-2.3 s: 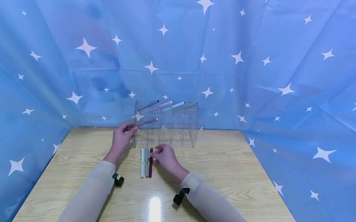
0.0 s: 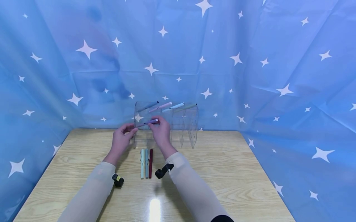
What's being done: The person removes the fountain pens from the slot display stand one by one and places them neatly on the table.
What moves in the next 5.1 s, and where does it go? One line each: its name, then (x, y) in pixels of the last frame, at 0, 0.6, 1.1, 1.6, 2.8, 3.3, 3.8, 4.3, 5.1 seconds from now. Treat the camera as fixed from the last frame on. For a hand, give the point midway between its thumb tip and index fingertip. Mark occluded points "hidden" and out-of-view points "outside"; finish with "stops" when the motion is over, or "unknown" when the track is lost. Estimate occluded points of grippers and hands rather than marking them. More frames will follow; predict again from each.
purple fountain pen: (147, 123) (147, 123) (148, 120) (151, 118) (159, 125) (158, 133) (159, 142) (159, 149) (155, 160)
right hand: (153, 121) (152, 121) (154, 119) (158, 117) (163, 118) (162, 126) (162, 136) (162, 144) (158, 154)

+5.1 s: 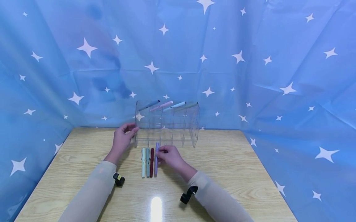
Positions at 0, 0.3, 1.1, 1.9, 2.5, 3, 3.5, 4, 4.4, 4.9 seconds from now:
right hand: (159, 154) (159, 155) (158, 156) (158, 155) (159, 156) (161, 153) (176, 136) (189, 125) (196, 117) (199, 109)

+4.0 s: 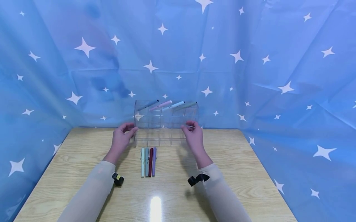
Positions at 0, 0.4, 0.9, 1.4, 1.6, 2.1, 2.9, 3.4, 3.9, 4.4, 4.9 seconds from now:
teal green fountain pen: (186, 106) (186, 106) (186, 106) (186, 106) (185, 107) (184, 106) (184, 105) (193, 102) (199, 102) (195, 110) (187, 121)
right hand: (188, 124) (195, 117) (198, 109) (198, 105) (197, 104) (194, 103) (190, 103) (200, 100) (204, 100) (200, 105) (192, 117)

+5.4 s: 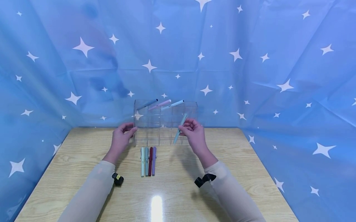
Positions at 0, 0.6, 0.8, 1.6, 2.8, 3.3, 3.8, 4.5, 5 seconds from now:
teal green fountain pen: (180, 128) (174, 138) (172, 141) (167, 150) (160, 161) stops
right hand: (185, 124) (178, 134) (176, 137) (170, 145) (163, 155) (162, 154) (161, 154) (164, 152) (171, 138)

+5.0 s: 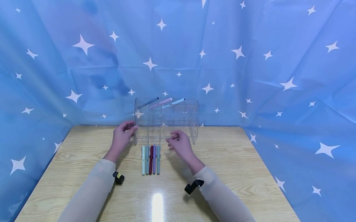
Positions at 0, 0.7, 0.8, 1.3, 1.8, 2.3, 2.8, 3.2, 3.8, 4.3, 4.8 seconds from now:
light blue fountain pen: (174, 103) (174, 103) (174, 103) (174, 103) (174, 103) (173, 103) (173, 103) (174, 102) (183, 97) (184, 100) (180, 107)
right hand: (172, 137) (185, 116) (187, 113) (188, 102) (185, 101) (181, 103) (179, 103) (181, 101) (190, 94) (190, 95) (186, 101)

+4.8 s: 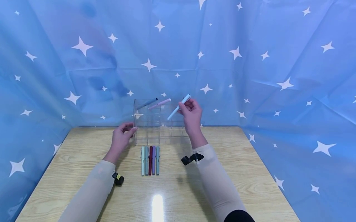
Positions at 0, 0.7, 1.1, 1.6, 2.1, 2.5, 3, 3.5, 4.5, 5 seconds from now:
light blue fountain pen: (179, 107) (174, 120) (172, 126) (170, 134) (169, 140) (168, 143) (166, 151) (164, 157) (163, 159) (162, 159)
right hand: (185, 101) (179, 114) (177, 121) (174, 129) (173, 134) (171, 137) (170, 143) (167, 148) (165, 152) (165, 152)

